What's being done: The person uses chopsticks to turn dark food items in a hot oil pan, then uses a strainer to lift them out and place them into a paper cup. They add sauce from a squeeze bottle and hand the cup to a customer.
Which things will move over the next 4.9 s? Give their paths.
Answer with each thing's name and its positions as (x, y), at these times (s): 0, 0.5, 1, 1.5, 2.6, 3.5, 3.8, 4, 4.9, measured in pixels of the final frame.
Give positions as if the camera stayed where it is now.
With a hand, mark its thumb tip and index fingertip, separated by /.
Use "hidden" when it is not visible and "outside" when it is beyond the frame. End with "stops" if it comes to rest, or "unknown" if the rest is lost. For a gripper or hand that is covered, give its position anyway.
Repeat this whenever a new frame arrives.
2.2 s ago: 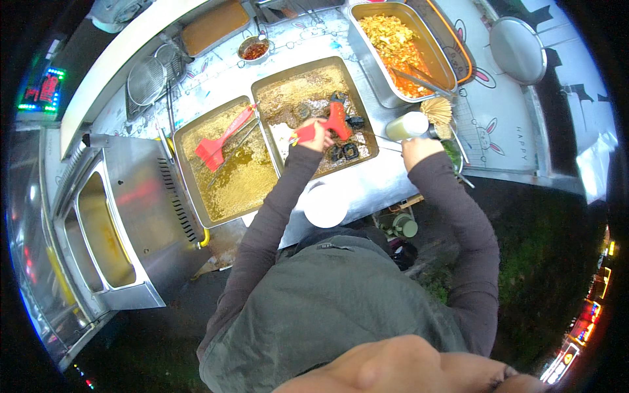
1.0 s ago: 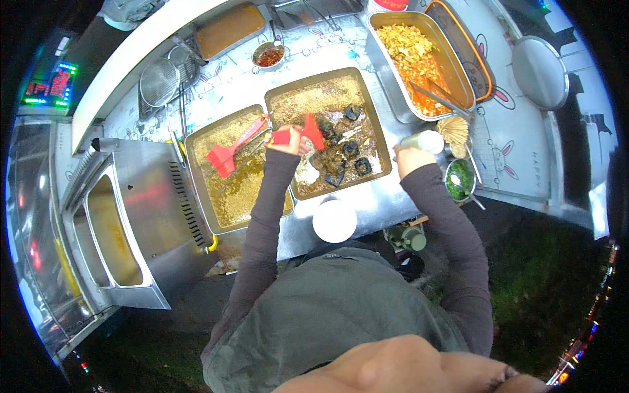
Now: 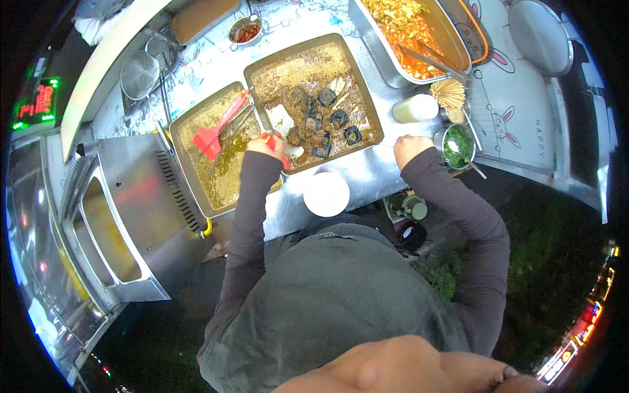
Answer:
red silicone basting brush: (277, 152) (295, 148) (304, 132) (287, 151) (290, 157) (325, 114) (315, 120) (297, 124) (301, 96)
thin metal tongs: (387, 144) (373, 139) (387, 133) (356, 148) (368, 149) (381, 140) (384, 136) (391, 137) (380, 99)
left hand: (279, 137)/(279, 148) (279, 145)/(290, 142) (295, 129)/(300, 128) (272, 147)/(281, 146) (282, 150)/(287, 149) (317, 117)/(321, 115) (312, 120)/(314, 117) (293, 126)/(295, 121) (292, 86)/(302, 89)
right hand: (404, 151)/(406, 153) (390, 150)/(392, 150) (404, 143)/(409, 142) (374, 153)/(377, 153) (383, 153)/(386, 151) (404, 148)/(407, 147) (406, 146)/(407, 149) (411, 145)/(411, 147) (392, 107)/(397, 106)

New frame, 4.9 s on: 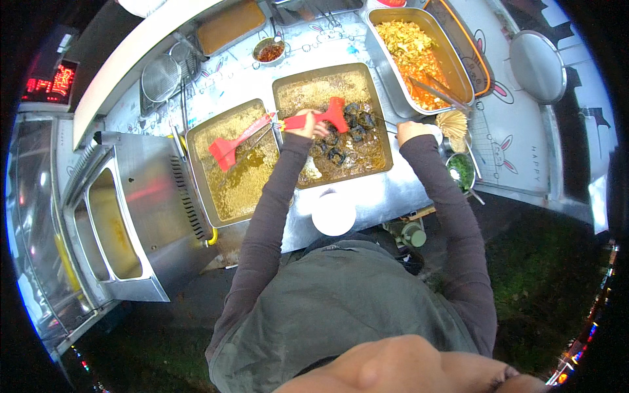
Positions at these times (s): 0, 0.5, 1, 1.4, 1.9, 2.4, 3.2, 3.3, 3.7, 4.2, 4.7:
red silicone basting brush: (316, 119) (288, 160) (329, 154) (364, 119) (300, 150) (322, 110) (298, 157) (302, 152) (295, 159) (307, 162) (300, 146)
thin metal tongs: (389, 127) (399, 166) (396, 164) (398, 168) (399, 156) (390, 145) (372, 172) (373, 165) (392, 126) (374, 140) (396, 135)
left hand: (309, 109)/(317, 112) (290, 156)/(294, 157) (321, 151)/(328, 150) (364, 110)/(358, 115) (302, 147)/(300, 151) (324, 119)/(322, 120) (290, 147)/(299, 150) (293, 145)/(301, 145) (299, 160)/(294, 161) (299, 155)/(307, 154) (295, 145)/(299, 144)
right hand: (400, 135)/(405, 134) (413, 168)/(414, 172) (406, 176)/(412, 173) (416, 176)/(417, 179) (411, 162)/(411, 166) (398, 145)/(399, 146) (383, 175)/(384, 174) (382, 170)/(384, 167) (407, 140)/(411, 143) (385, 147)/(385, 145) (413, 148)/(415, 151)

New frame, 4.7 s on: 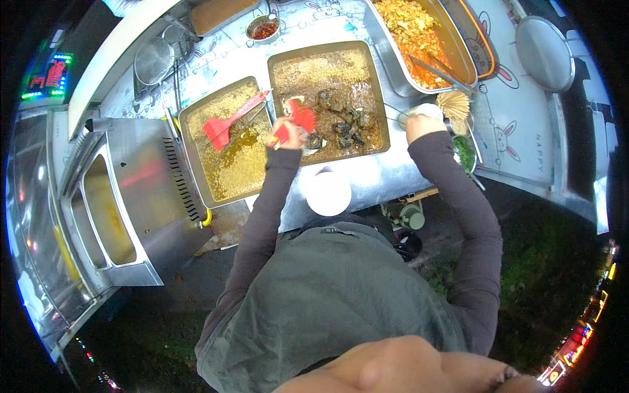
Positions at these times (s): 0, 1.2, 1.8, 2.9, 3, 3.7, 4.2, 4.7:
red silicone basting brush: (294, 124) (298, 149) (315, 142) (298, 140) (288, 148) (317, 142) (292, 150) (286, 137)
thin metal tongs: (394, 114) (397, 148) (368, 151) (381, 153) (373, 148) (379, 148) (382, 153) (369, 141)
left hand: (288, 122)/(293, 122) (287, 145)/(294, 144) (312, 136)/(317, 138) (294, 138)/(298, 137) (285, 142)/(290, 142) (316, 144)/(317, 144) (286, 146)/(289, 148) (278, 135)/(283, 136)
right hand: (412, 127)/(414, 131) (415, 155)/(416, 156) (382, 159)/(384, 161) (396, 153)/(399, 154) (389, 154)/(391, 156) (389, 152)/(391, 152) (393, 154)/(398, 152) (378, 143)/(379, 144)

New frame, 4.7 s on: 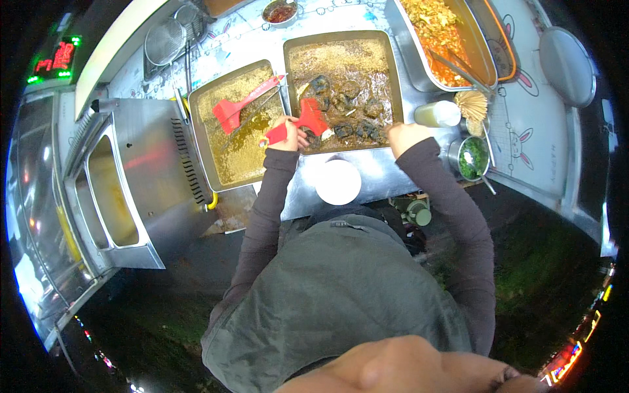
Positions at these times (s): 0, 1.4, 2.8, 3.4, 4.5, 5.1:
red silicone basting brush: (299, 124) (337, 51) (343, 53) stops
thin metal tongs: (383, 134) (399, 136) (293, 137) (285, 159) (280, 167) (269, 176)
pair of wooden skewer chopsticks: hidden hidden (479, 128) (401, 140) (396, 133) (380, 122)
black tofu cube: (378, 135) (378, 135) (378, 135) (381, 134) (378, 131) (361, 124)
left hand: (290, 120)/(296, 122) (373, 64)/(368, 54) (315, 132)/(311, 116) (307, 152)/(302, 138) (304, 156)/(295, 143) (288, 168)/(278, 156)
right hand: (392, 137)/(394, 138) (410, 145)/(410, 149) (487, 127)/(489, 124) (411, 142)/(412, 141) (419, 133)/(418, 131) (398, 117)/(396, 116)

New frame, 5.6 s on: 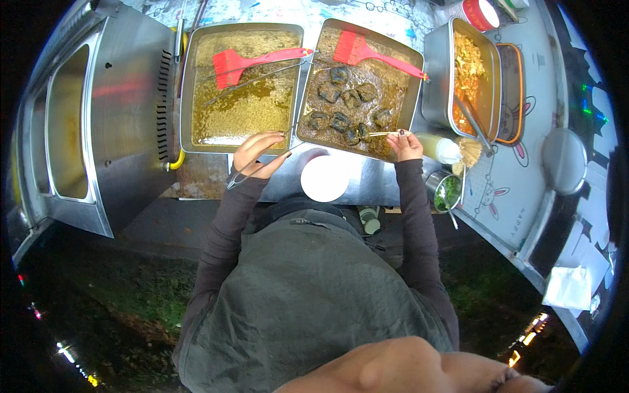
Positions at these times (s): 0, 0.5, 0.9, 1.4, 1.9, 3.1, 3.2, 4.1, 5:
thin metal tongs: (263, 160) (262, 164) (249, 194) (278, 186) (268, 189) (274, 193) (274, 194) (248, 205) (243, 198)
pair of wooden skewer chopsticks: (385, 134) (360, 124) (374, 145) (344, 170) (326, 121) (373, 70) (359, 72) (346, 166) (342, 179)
black tofu cube: (363, 131) (343, 123) (354, 145) (323, 160) (324, 165) (324, 165) (324, 165) hidden hidden
black tofu cube: (352, 135) (335, 126) (345, 148) (314, 163) (313, 170) (313, 170) (313, 170) hidden hidden
black tofu cube: (339, 122) (328, 123) (334, 145) (308, 159) (305, 162) (305, 162) (305, 162) hidden hidden
black tofu cube: (318, 121) (318, 121) (318, 121) (318, 121) (311, 120) (352, 73) (349, 77) (324, 168) (321, 177)
black tofu cube: (329, 92) (329, 92) (329, 92) (329, 92) (329, 92) (344, 74) (342, 77) (314, 172) hidden
black tofu cube: (339, 75) (339, 75) (339, 75) (339, 75) (339, 75) (337, 76) (338, 76) (307, 175) hidden
left hand: (285, 153)/(281, 137) (281, 156)/(277, 140) (277, 189)/(270, 174) (299, 184)/(298, 176) (289, 190)/(288, 177) (293, 194)/(290, 180) (292, 195)/(289, 181) (267, 206)/(262, 193) (263, 197)/(261, 185)
right hand: (402, 132)/(398, 131) (372, 124)/(369, 123) (386, 144)/(382, 144) (360, 171)/(357, 172) (337, 122)/(335, 117) (392, 70)/(389, 68) (371, 68)/(371, 66) (365, 160)/(361, 159) (357, 183)/(353, 180)

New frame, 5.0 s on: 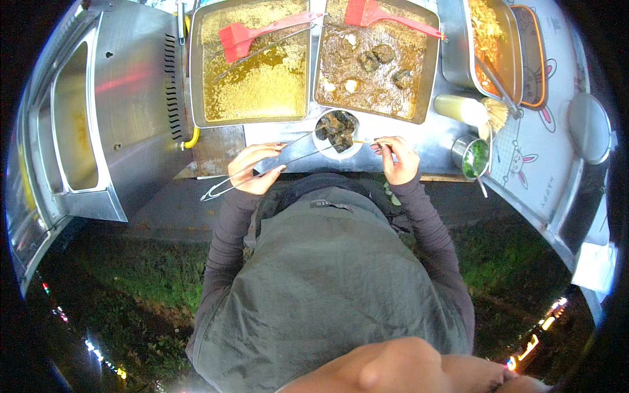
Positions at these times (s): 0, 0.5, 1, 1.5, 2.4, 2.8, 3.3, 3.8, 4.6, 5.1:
thin metal tongs: (261, 167) (270, 154) (266, 151) (257, 161) (278, 163) (266, 173) (258, 163) (241, 175) (274, 179) (417, 44)
pair of wooden skewer chopsticks: (366, 142) (420, 87) (394, 67) (398, 81) (421, 79) (401, 57) (411, 70) (358, 146) (364, 138) (354, 118)
black tofu cube: (402, 79) (403, 80) (376, 63) (373, 76) hidden hidden hidden hidden hidden hidden
black tofu cube: (369, 61) (369, 61) (367, 60) (362, 75) hidden hidden hidden hidden hidden hidden
black tofu cube: (383, 53) (383, 53) (383, 53) (383, 53) (383, 53) (379, 53) (385, 56) (332, 137) (339, 134) (339, 134)
left hand: (282, 165)/(279, 152) (289, 154)/(285, 138) (290, 151)/(284, 135) (275, 160)/(267, 146) (304, 160)/(299, 147) (280, 171)/(269, 160) (275, 166)/(267, 153) (250, 178)/(242, 168) (290, 173)/(287, 164) (386, 53)/(384, 47)
right hand: (382, 146)/(377, 142) (433, 92)/(432, 86) (410, 73)/(408, 69) (418, 86)/(413, 83) (431, 88)/(428, 83) (424, 61)/(422, 59) (432, 85)/(429, 82) (386, 155)/(383, 151) (387, 157)/(384, 151) (367, 128)/(378, 105)

